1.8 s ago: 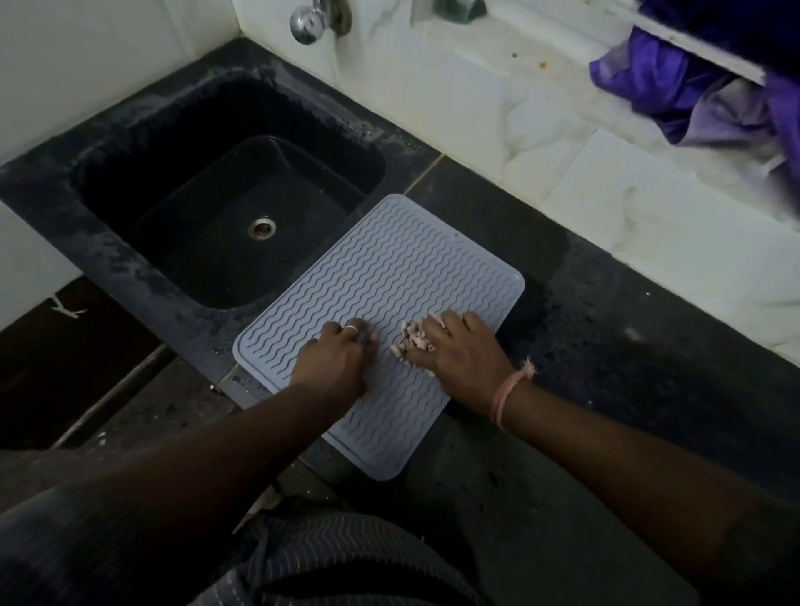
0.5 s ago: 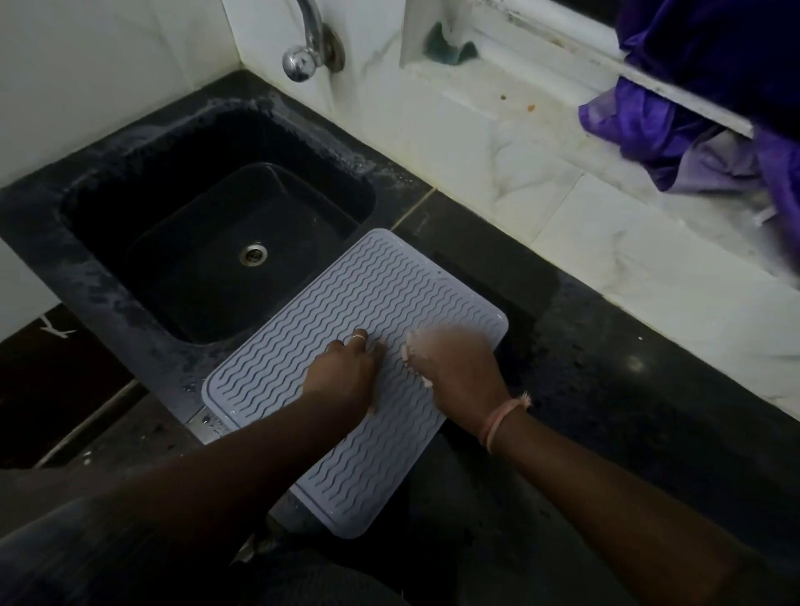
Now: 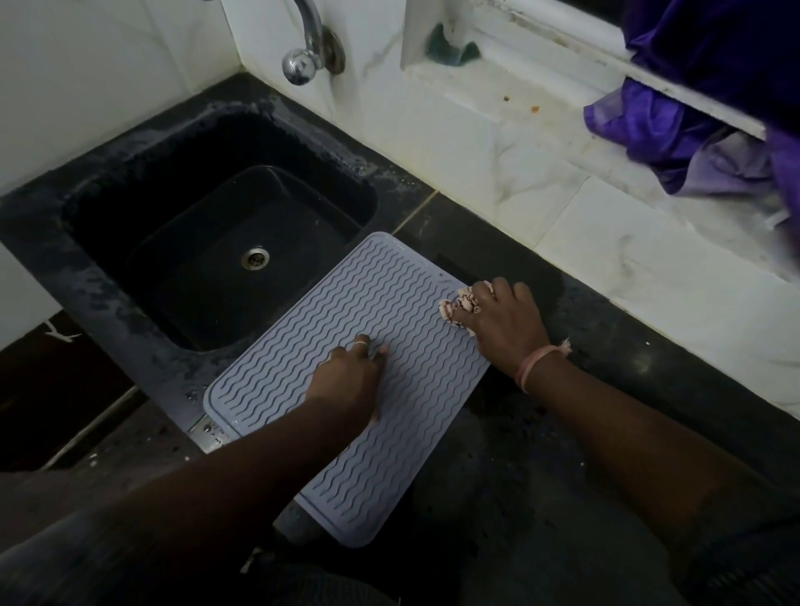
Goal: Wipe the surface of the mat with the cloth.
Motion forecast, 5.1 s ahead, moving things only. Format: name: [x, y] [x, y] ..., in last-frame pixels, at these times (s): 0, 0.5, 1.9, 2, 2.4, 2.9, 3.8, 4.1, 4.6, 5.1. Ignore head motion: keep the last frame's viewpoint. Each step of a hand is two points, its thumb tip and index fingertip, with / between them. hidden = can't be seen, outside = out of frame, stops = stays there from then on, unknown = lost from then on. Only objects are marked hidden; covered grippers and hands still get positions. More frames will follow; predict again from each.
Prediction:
small checked cloth: [462, 305] [475, 295] [427, 344] [423, 350] [387, 395] [372, 412] [350, 446] [371, 392] [339, 440] [334, 461]
left hand: [371, 403]/[382, 335] [366, 404]/[380, 338] [336, 430]/[350, 364] [336, 432]/[350, 364] [330, 436]/[350, 364] [291, 459]/[329, 397] [280, 456]/[329, 398] [281, 454]/[328, 397] [282, 450]/[327, 396] [284, 458]/[325, 397]
right hand: [483, 327]/[464, 308] [478, 332]/[477, 313] [407, 375]/[421, 354] [400, 379]/[418, 358] [363, 428]/[379, 404] [351, 450]/[371, 419] [344, 423]/[340, 445] [346, 428]/[366, 396] [304, 486]/[332, 444] [296, 500]/[327, 476]

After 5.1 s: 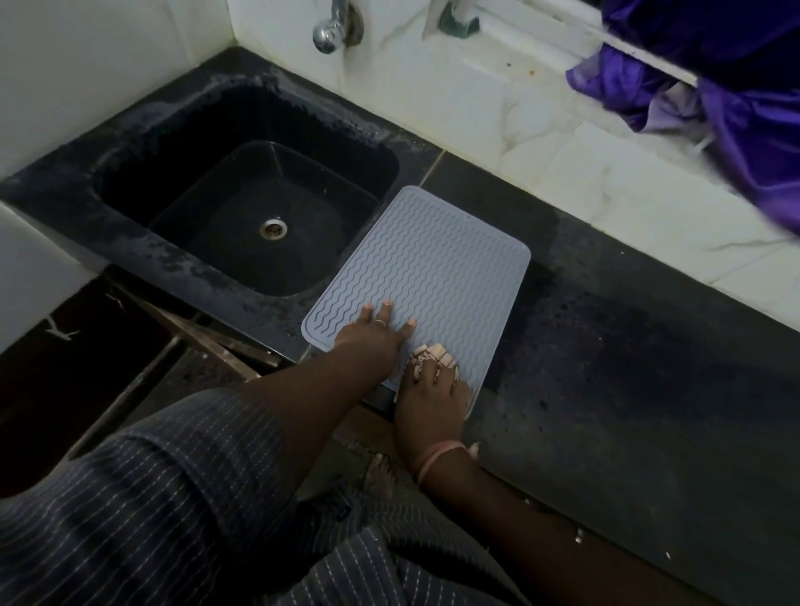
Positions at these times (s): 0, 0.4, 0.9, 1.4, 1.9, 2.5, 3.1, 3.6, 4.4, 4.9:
small checked cloth: [432, 360] [443, 337] [451, 300] [461, 282] [468, 266] [487, 225] [478, 225] [459, 264] [450, 300] [433, 341]
left hand: [388, 367]/[409, 316] [391, 367]/[412, 315] [394, 368]/[415, 308] [404, 352]/[421, 303] [418, 333]/[428, 270] [415, 332]/[429, 273] [415, 334]/[428, 272] [416, 333]/[426, 270] [381, 336]/[408, 288] [379, 334]/[405, 288]
right hand: [413, 392]/[424, 377] [420, 371]/[439, 343] [443, 323]/[451, 311] [454, 307]/[460, 295] [468, 286]/[470, 280] [480, 244]/[488, 236] [476, 247]/[476, 241] [456, 287]/[460, 272] [435, 324]/[441, 304] [417, 378]/[425, 345]

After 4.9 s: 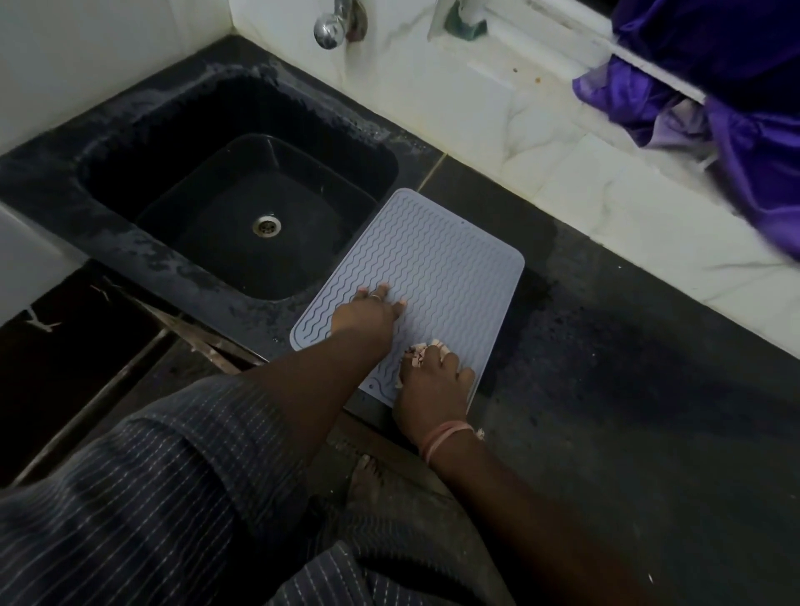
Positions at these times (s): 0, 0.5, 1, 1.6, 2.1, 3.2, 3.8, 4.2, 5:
small checked cloth: [425, 352] [401, 390] [452, 289] [426, 322] [406, 364] [490, 235] [471, 244] [445, 299] [432, 338]
left hand: [370, 342]/[399, 295] [376, 351]/[386, 306] [364, 355]/[385, 303] [358, 351]/[386, 306] [357, 355]/[386, 304] [394, 325]/[403, 273] [393, 334]/[406, 269] [393, 333]/[404, 269] [367, 328]/[375, 289]
right hand: [407, 390]/[416, 356] [398, 400]/[393, 398] [442, 292]/[439, 290] [408, 351]/[419, 323] [391, 412]/[398, 382] [489, 240]/[483, 239] [459, 271]/[468, 255] [432, 324]/[435, 311] [428, 339]/[415, 337]

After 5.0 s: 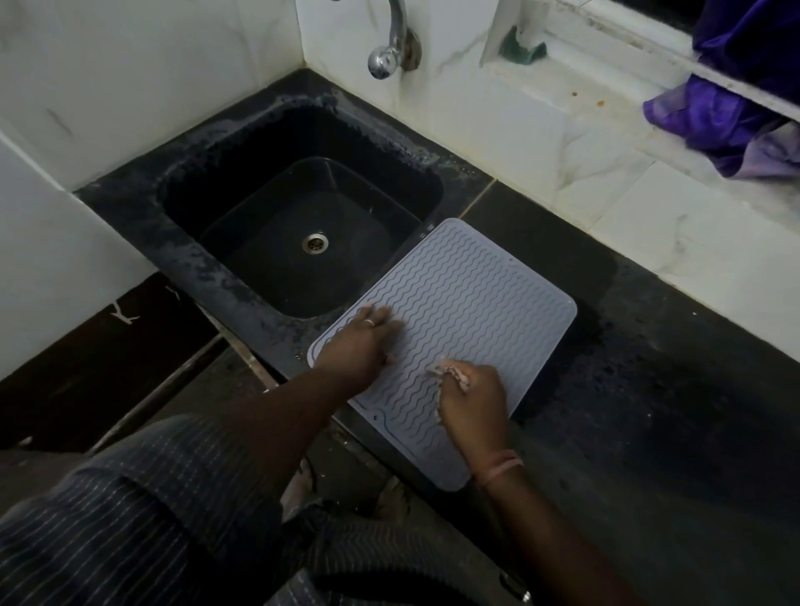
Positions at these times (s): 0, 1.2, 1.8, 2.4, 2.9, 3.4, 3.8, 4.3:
small checked cloth: [451, 375] [443, 330] [485, 281] [506, 253] [488, 270] [457, 309] [439, 332] [401, 380]
left hand: [388, 355]/[401, 315] [392, 380]/[390, 322] [393, 382]/[390, 324] [393, 384]/[389, 325] [391, 382]/[389, 324] [377, 383]/[389, 322] [351, 370]/[388, 317] [355, 370]/[386, 320]
right hand: [445, 376]/[435, 371] [475, 372]/[448, 347] [512, 318]/[491, 297] [511, 281]/[512, 275] [487, 306]/[490, 294] [450, 340]/[448, 323] [423, 362]/[428, 345] [385, 414]/[390, 395]

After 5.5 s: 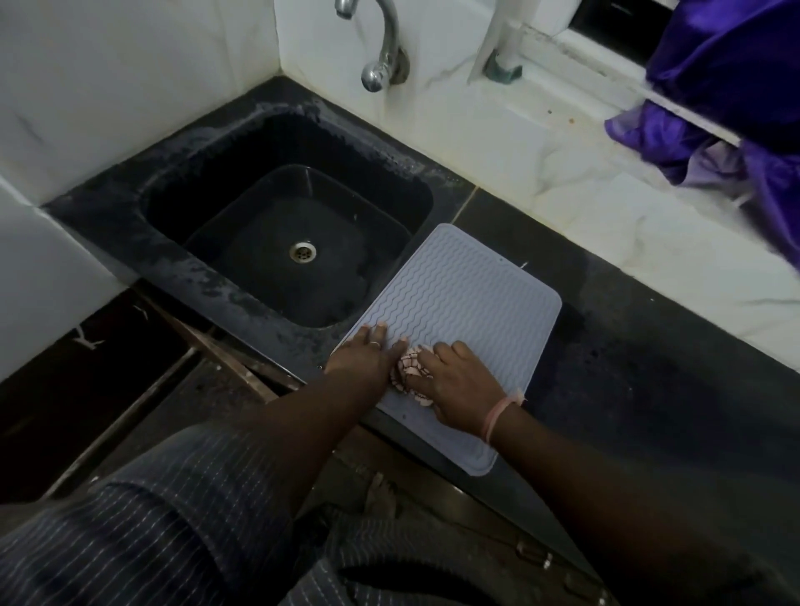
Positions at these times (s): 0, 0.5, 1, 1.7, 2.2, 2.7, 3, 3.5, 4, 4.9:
small checked cloth: [415, 369] [442, 319] [445, 315] [493, 246] [478, 258] [453, 300] [439, 319] [407, 372] [456, 319] [446, 284]
left hand: [382, 376]/[404, 330] [386, 371]/[395, 331] [415, 371]/[424, 300] [416, 368]/[423, 297] [415, 369]/[424, 298] [415, 369]/[422, 299] [386, 356]/[414, 308] [389, 336]/[400, 305] [354, 355]/[362, 346] [354, 356]/[362, 346]
right hand: [430, 393]/[410, 375] [467, 345]/[449, 328] [466, 335]/[448, 323] [505, 267]/[499, 258] [482, 281]/[479, 275] [452, 326]/[448, 311] [440, 342]/[439, 328] [404, 401]/[398, 376] [446, 333]/[444, 309] [461, 305]/[442, 289]

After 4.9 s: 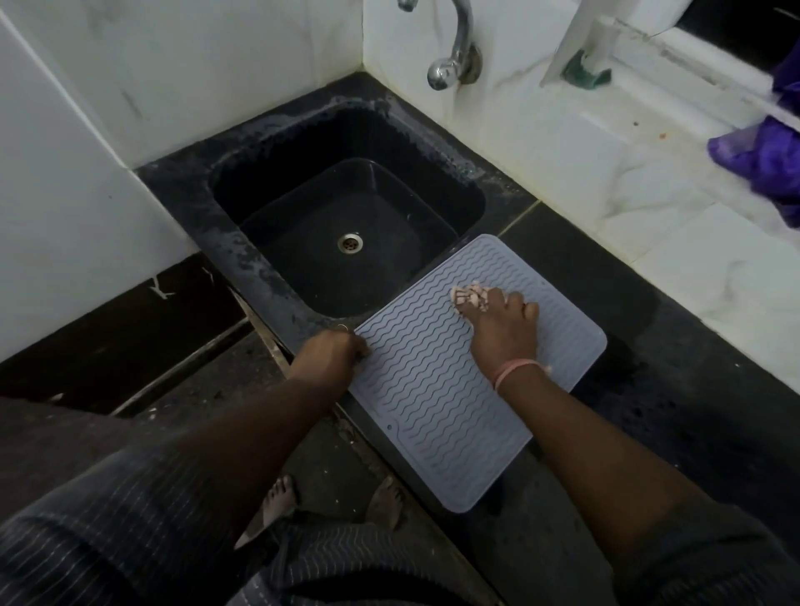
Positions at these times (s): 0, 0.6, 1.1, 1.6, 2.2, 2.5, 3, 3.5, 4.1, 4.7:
small checked cloth: [471, 297] [413, 343] [511, 275] [444, 317] [512, 268] [531, 256] [473, 236] [484, 238] [521, 273] [494, 245]
left hand: [357, 352]/[369, 344] [377, 352]/[371, 351] [372, 348]/[374, 350] [412, 336]/[419, 312] [416, 336]/[420, 313] [418, 333]/[420, 312] [453, 308]/[460, 260] [474, 306]/[470, 249] [473, 302]/[470, 247] [482, 273]/[485, 246]
right hand: [481, 323]/[467, 303] [426, 380]/[410, 365] [517, 302]/[507, 289] [453, 346]/[438, 332] [518, 294]/[506, 279] [538, 276]/[533, 268] [489, 252]/[484, 225] [492, 251]/[489, 249] [529, 293]/[532, 290] [484, 246]/[481, 235]

